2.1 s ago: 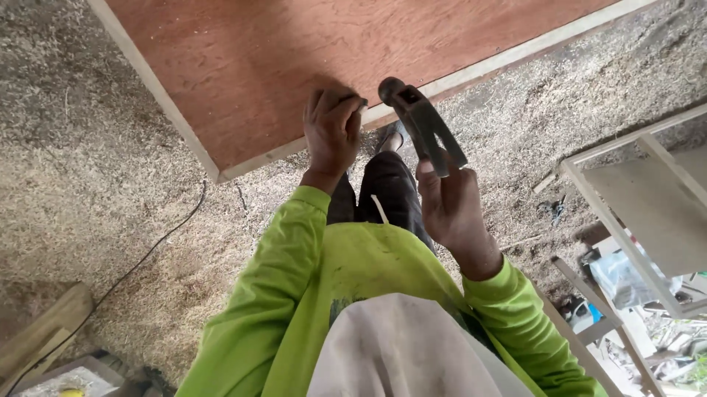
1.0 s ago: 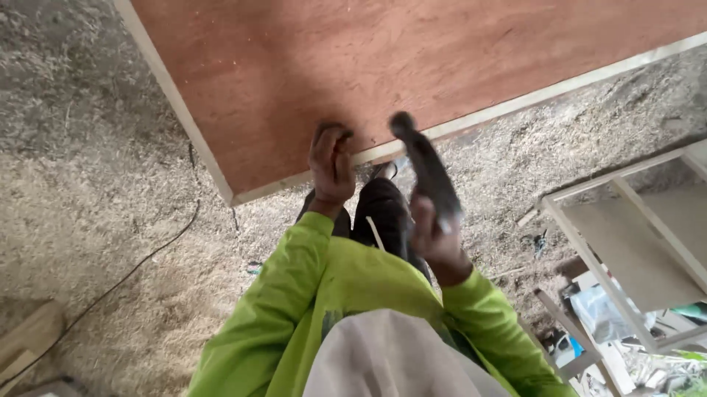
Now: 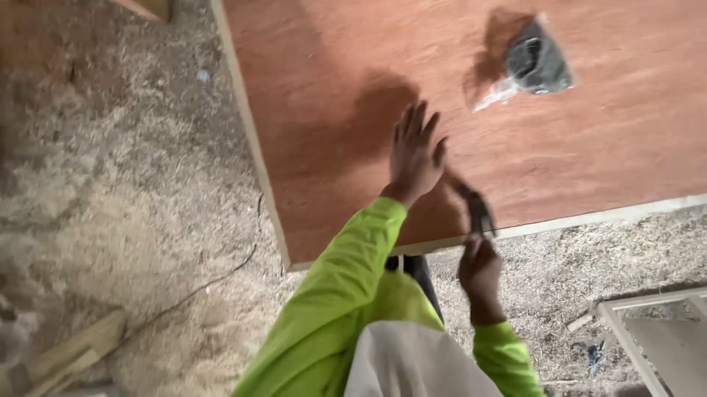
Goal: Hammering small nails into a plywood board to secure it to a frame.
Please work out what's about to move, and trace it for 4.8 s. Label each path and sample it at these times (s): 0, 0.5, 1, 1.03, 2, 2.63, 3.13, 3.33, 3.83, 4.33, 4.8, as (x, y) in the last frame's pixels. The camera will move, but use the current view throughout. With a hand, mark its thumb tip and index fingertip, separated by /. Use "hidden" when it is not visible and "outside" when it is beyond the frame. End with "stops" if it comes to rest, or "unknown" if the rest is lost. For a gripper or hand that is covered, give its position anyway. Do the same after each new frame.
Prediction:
claw hammer with black handle: (476, 218) (442, 210) (394, 165) (396, 162) outside stops
left hand: (444, 141)/(438, 113) (261, 202)/(253, 164) (141, 127)/(135, 109) (145, 118)/(139, 101) outside outside unknown
right hand: (474, 237)/(467, 248) (447, 194)/(433, 215) (383, 155)/(389, 183) (383, 154)/(389, 181) outside outside outside outside outside outside outside

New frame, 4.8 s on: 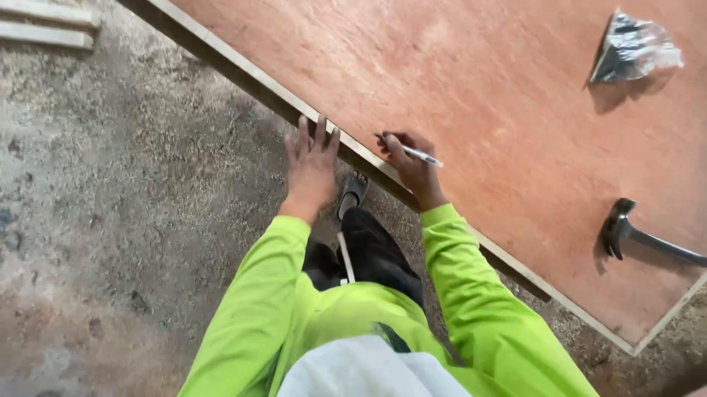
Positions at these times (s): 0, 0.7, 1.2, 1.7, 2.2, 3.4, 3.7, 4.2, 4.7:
claw hammer with black handle: (650, 240) (650, 240) (650, 240) (650, 240) (650, 240) (650, 240) (650, 240) (567, 245) (446, 165)
clear plastic bag of nails: (632, 51) (632, 51) (632, 51) (632, 51) (632, 51) (622, 63) (576, 40) outside outside
white pen: (413, 152) (407, 128) (428, 131) (460, 163) (397, 296) hidden hidden hidden hidden
left hand: (321, 171)/(336, 125) (328, 160)/(341, 118) (336, 159)/(341, 118) (327, 160)/(339, 115) (324, 159)/(343, 112) (647, 56)/(653, 51) (591, 39)/(596, 33) outside (411, 117)/(410, 124)
right hand: (391, 136)/(384, 136) (381, 118)/(380, 118) (396, 123)/(394, 122) (431, 154)/(421, 169) (390, 274)/(392, 263) (638, 272)/(650, 261) (645, 250)/(681, 232) (570, 216)/(580, 220) (428, 141)/(436, 138)

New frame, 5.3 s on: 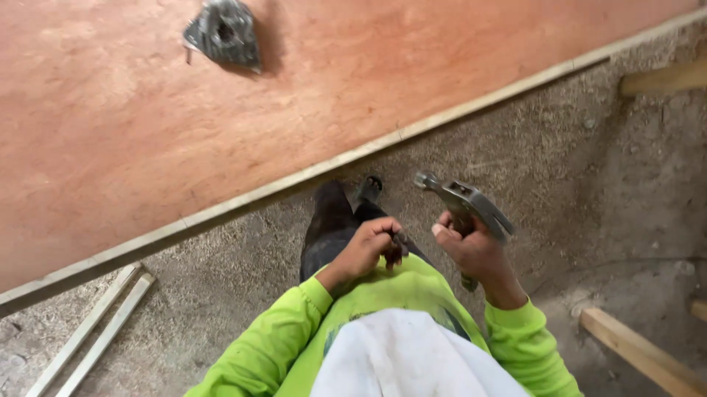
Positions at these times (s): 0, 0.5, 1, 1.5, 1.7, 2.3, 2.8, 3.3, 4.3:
claw hammer with black handle: (464, 218) (443, 243) (453, 234) (429, 220) (406, 226) (284, 229) (243, 214) (259, 203) (256, 202)
handful of small dark nails: (395, 239) (403, 251) (284, 167) (217, 229) (213, 212) (214, 203) (201, 201) (187, 199) (200, 220)
left hand: (396, 243)/(401, 242) (412, 254)/(408, 247) (290, 167)/(292, 168) (223, 219)/(224, 217) (212, 204)/(211, 203) (216, 199)/(212, 198) (219, 203)/(217, 201) (186, 206)/(183, 181) (192, 224)/(198, 217)
right hand: (437, 229)/(443, 227) (424, 255)/(429, 250) (437, 242)/(440, 249) (411, 234)/(416, 241) (386, 239)/(392, 240) (270, 247)/(267, 246) (228, 233)/(243, 232) (257, 230)/(259, 225) (249, 229)/(248, 222)

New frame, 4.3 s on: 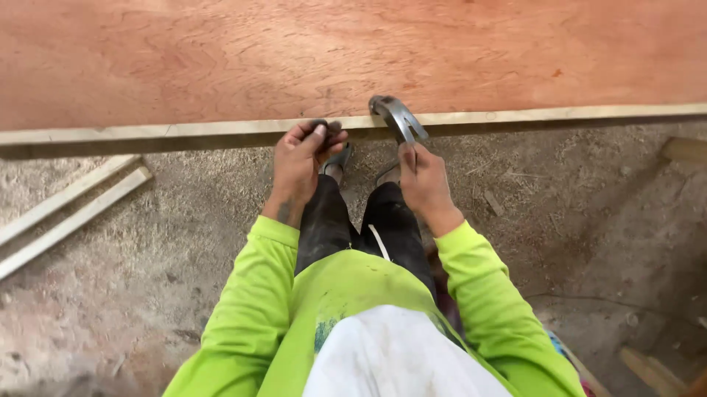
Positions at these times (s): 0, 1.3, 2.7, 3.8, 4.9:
claw hammer with black handle: (403, 132) (484, 205) (482, 132) (496, 132) (497, 152)
handful of small dark nails: (328, 130) (427, 157) (404, 95) (399, 99) (410, 104)
left hand: (319, 131)/(325, 126) (441, 159)/(436, 154) (395, 105)/(409, 85) (400, 96)/(414, 78) (411, 104)/(415, 88)
right hand: (400, 159)/(395, 151) (464, 213)/(465, 217) (479, 161)/(468, 160) (497, 149)/(484, 161) (490, 162)/(480, 175)

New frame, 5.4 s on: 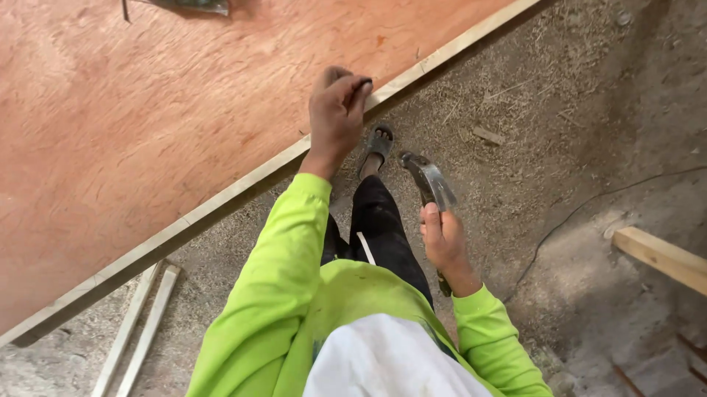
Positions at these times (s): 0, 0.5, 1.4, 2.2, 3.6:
claw hammer with black handle: (430, 196) (463, 188) (437, 125) (426, 148) (396, 138)
clear plastic bag of nails: (190, 4) (190, 4) (190, 4) (190, 4) (43, 94)
handful of small dark nails: (360, 86) (366, 90) (331, 74) (328, 82) hidden
left hand: (366, 88)/(365, 84) (373, 87)/(369, 85) (337, 93)/(328, 42) (324, 97)/(316, 46) (18, 99)/(11, 86)
right hand: (430, 206)/(423, 227) (463, 195)/(448, 212) (430, 143)/(417, 142) (441, 158)/(422, 147) (393, 134)/(382, 160)

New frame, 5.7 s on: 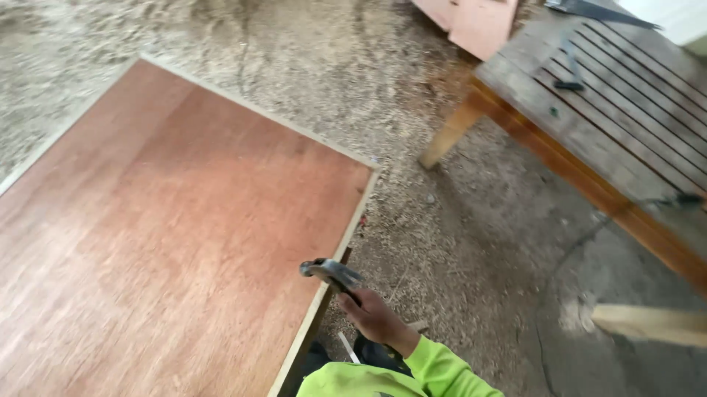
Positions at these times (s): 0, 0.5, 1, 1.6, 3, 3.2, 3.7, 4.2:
claw hammer with black handle: (342, 287) (403, 207) (404, 191) (405, 194) (399, 167) (386, 169) (421, 162) (396, 181)
handful of small dark nails: hidden hidden hidden (392, 226) (362, 183) (364, 188) (344, 204) (336, 238)
right hand: (339, 301)/(349, 315) (403, 212)/(410, 227) (399, 206)/(408, 211) (411, 217)/(414, 217) (406, 173)/(404, 185) (398, 175)/(399, 180) (420, 179)/(414, 189) (408, 189)/(404, 191)

